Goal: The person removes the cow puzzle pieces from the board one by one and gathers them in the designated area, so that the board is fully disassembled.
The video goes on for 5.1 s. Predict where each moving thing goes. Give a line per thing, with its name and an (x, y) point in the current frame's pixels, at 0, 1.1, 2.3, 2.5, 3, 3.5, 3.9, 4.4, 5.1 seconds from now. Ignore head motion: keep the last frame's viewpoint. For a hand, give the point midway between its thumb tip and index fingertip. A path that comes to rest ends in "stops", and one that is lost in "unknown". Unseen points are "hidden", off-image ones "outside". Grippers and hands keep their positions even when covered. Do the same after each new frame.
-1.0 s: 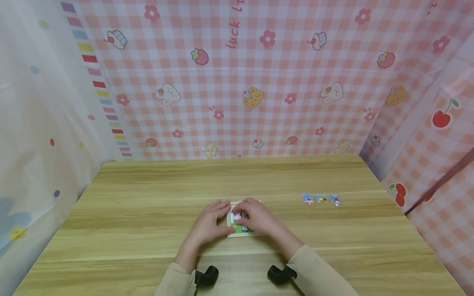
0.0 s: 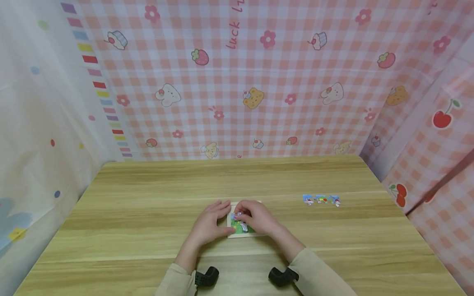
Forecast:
pink cow face puzzle piece: (238, 216) (276, 212) (317, 212) stops
right hand: (235, 213) (271, 208) (309, 206) (309, 207) (308, 206) (308, 205) (306, 202) (278, 206) (255, 208)

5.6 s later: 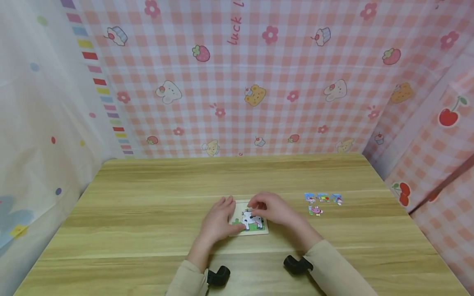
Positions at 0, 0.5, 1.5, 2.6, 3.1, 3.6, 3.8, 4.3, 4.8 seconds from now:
white cow body puzzle piece: (247, 216) (247, 215) (247, 215) (247, 214) (248, 214) (252, 212) (257, 211) (276, 212) (296, 214)
right hand: (248, 208) (245, 209) (243, 212) (245, 209) (244, 208) (249, 205) (256, 204) (272, 204) (291, 204)

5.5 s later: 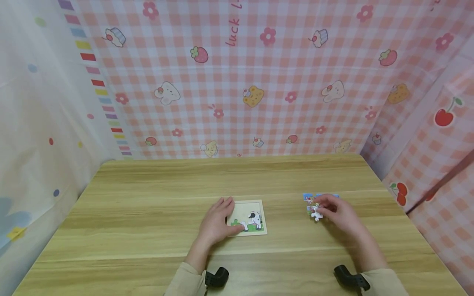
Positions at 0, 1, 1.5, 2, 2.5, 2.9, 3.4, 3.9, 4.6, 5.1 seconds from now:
white cow body puzzle piece: (316, 213) (328, 212) stops
right hand: (311, 203) (321, 203) (320, 203) (320, 203) (317, 199) (298, 200) (270, 205) (254, 206) (250, 213) (249, 214)

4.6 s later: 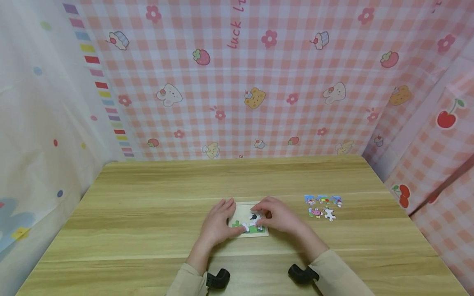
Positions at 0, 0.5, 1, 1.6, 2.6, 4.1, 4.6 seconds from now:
black-spotted cow rump puzzle piece: (257, 218) (257, 218) (257, 218) (257, 216) (258, 217) (286, 214) (308, 213)
right hand: (251, 214) (251, 215) (251, 216) (251, 214) (253, 214) (280, 209) (301, 207)

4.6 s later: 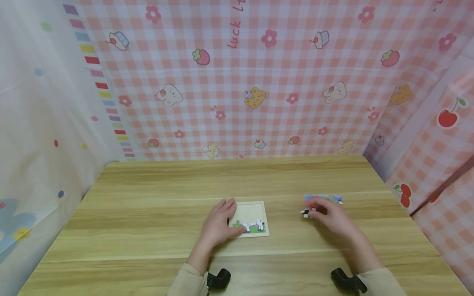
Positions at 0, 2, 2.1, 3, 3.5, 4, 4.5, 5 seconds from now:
black-spotted cow rump puzzle piece: (308, 213) (343, 212) stops
right hand: (301, 207) (335, 207) (335, 207) (335, 201) (312, 202) (282, 207) (251, 213) (238, 218)

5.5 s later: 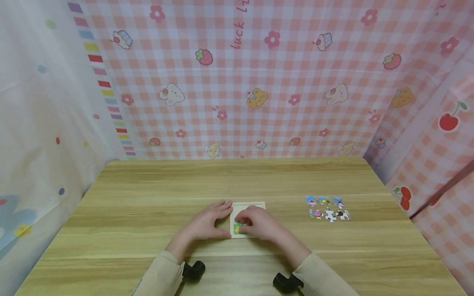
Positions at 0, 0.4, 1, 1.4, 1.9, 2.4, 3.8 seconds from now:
green grass puzzle piece with yellow flower: (238, 229) (239, 229) (238, 227) (239, 227) (239, 227) (240, 228) (297, 227)
right hand: (236, 222) (238, 224) (238, 223) (237, 221) (237, 220) (238, 220) (293, 219)

